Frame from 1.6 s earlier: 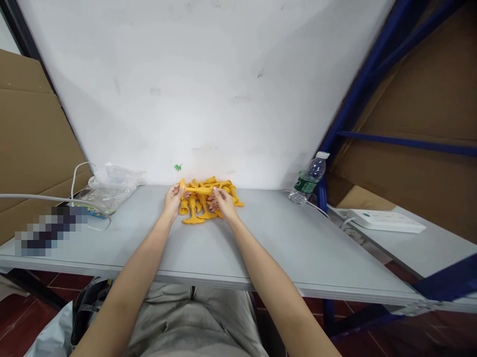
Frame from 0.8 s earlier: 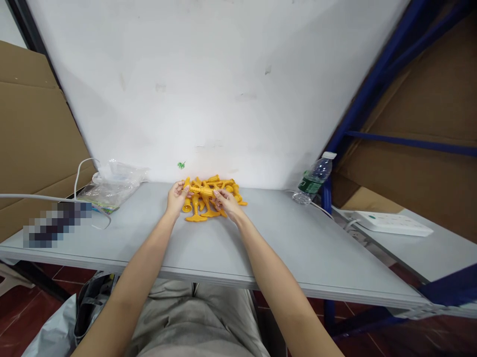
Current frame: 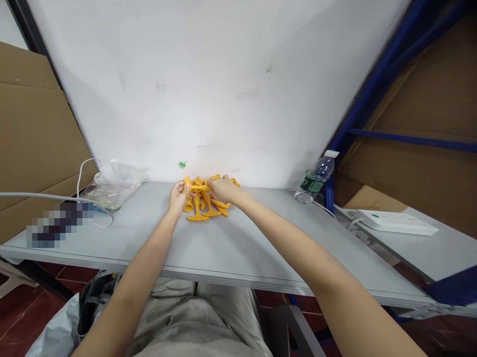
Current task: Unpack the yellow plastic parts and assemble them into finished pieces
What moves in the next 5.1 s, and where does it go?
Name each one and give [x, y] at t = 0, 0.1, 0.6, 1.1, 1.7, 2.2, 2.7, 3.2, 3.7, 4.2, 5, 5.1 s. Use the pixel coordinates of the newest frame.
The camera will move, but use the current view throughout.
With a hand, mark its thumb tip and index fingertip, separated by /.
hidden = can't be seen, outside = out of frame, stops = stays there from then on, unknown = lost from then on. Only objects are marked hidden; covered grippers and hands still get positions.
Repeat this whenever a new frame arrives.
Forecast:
yellow T-handle corkscrew: [191, 185] [190, 186] [191, 185] [188, 188] [171, 186] [160, 190] [154, 186] stops
yellow plastic sheath: [206, 187] [204, 187] [204, 188] [203, 188] [253, 184] [258, 196] [252, 191] [248, 186] stops
left hand: [192, 181]/[187, 185] [191, 181]/[187, 186] [193, 182]/[187, 184] [191, 183]/[188, 187] [169, 181]/[169, 188] [160, 185]/[164, 188] [160, 191]/[156, 186] [152, 194]/[155, 187] [148, 189]/[151, 186] [142, 185]/[143, 186] [146, 188]/[145, 183] [148, 187]/[147, 183]
right hand: [209, 192]/[210, 191] [209, 190]/[208, 189] [204, 193]/[204, 192] [208, 187]/[205, 188] [247, 184]/[249, 183] [254, 198]/[257, 197] [249, 195]/[247, 194] [245, 193]/[244, 191] stops

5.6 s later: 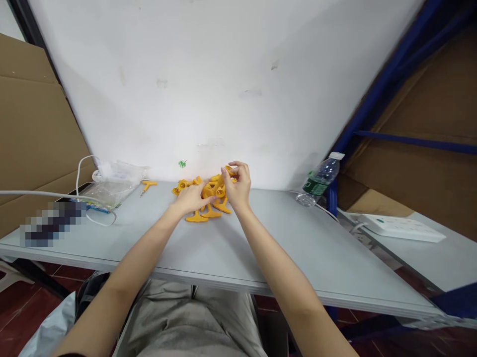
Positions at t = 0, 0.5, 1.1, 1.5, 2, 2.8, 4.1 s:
yellow T-handle corkscrew: [230, 176] [192, 185] [192, 186] [195, 186] [196, 186] [167, 180] [163, 186]
yellow plastic sheath: [231, 172] [210, 186] [211, 189] [210, 192] [209, 193] [258, 196] [255, 188]
left hand: [213, 196]/[209, 181] [188, 189]/[192, 177] [188, 191]/[192, 177] [190, 192]/[199, 181] [190, 192]/[198, 182] [170, 190]/[176, 181] [161, 194]/[168, 190]
right hand: [225, 169]/[228, 176] [215, 186]/[218, 191] [216, 194]/[211, 186] [212, 195]/[208, 190] [211, 196]/[208, 190] [255, 197]/[257, 194] [252, 195]/[250, 192]

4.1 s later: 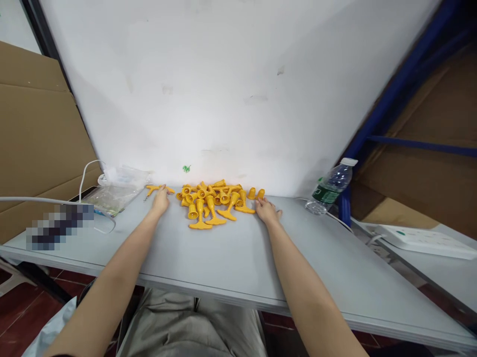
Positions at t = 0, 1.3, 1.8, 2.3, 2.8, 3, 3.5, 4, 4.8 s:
yellow T-handle corkscrew: [167, 190] [153, 185] stops
yellow T-handle corkscrew: [244, 208] [241, 210] [238, 197] [212, 201] [196, 193] [196, 193] [191, 195] [181, 186] [167, 188]
yellow plastic sheath: [242, 195] [242, 197] [239, 175] [232, 193] [217, 195] [217, 196] [241, 192] [261, 202] [270, 201]
left hand: [164, 199]/[171, 195] [162, 190]/[166, 183] [202, 184]/[205, 178] [213, 205]/[213, 196] [196, 197]/[200, 187] [195, 197]/[199, 186] [192, 198]/[193, 191] [182, 192]/[181, 189] [173, 184]/[169, 180]
right hand: [258, 201]/[255, 198] [241, 205]/[244, 209] [234, 192]/[238, 196] [212, 200]/[212, 197] [224, 191]/[223, 200] [219, 198]/[219, 195] [245, 198]/[241, 188] [257, 206]/[260, 207] [259, 207]/[262, 203]

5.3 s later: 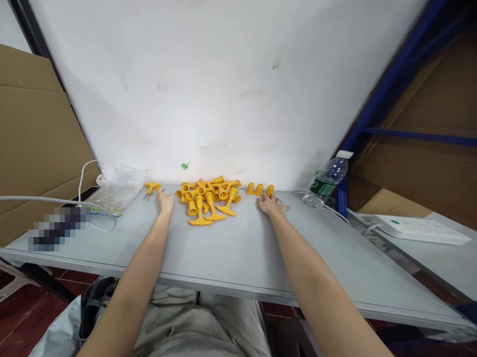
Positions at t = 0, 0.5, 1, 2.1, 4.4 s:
left hand: [171, 197]/[165, 186] [170, 199]/[167, 188] [155, 196]/[155, 188] [170, 190]/[173, 185] [74, 210]/[66, 221]

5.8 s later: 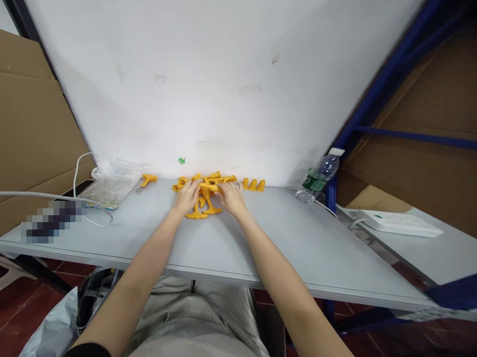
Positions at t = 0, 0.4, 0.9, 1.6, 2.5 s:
yellow T-handle corkscrew: [200, 183] [200, 182] [201, 184] [201, 184] [170, 175]
yellow plastic sheath: [215, 188] [215, 185] [216, 185] [228, 181] [244, 189]
left hand: [198, 188]/[202, 181] [202, 189]/[205, 182] [203, 192]/[207, 184] [198, 189]/[200, 182] [176, 179]/[172, 176]
right hand: [217, 191]/[215, 188] [219, 189]/[215, 182] [222, 188]/[216, 188] [231, 186]/[228, 181] [243, 198]/[241, 193]

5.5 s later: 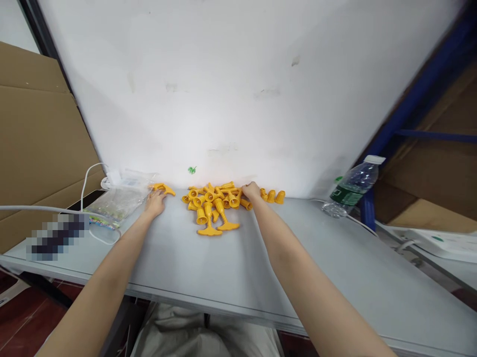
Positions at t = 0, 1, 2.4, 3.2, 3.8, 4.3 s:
yellow corkscrew with sheath: [237, 190] [238, 183] [220, 197] stops
left hand: [161, 201]/[169, 197] [184, 194]/[193, 189] [209, 203]/[212, 194] [212, 202]/[214, 190] [212, 203]/[211, 195] [213, 202]/[210, 191]
right hand: [244, 186]/[246, 186] [238, 182]/[241, 183] [228, 205]/[222, 196] [227, 207]/[221, 199] [231, 204]/[228, 203] [232, 204]/[228, 201]

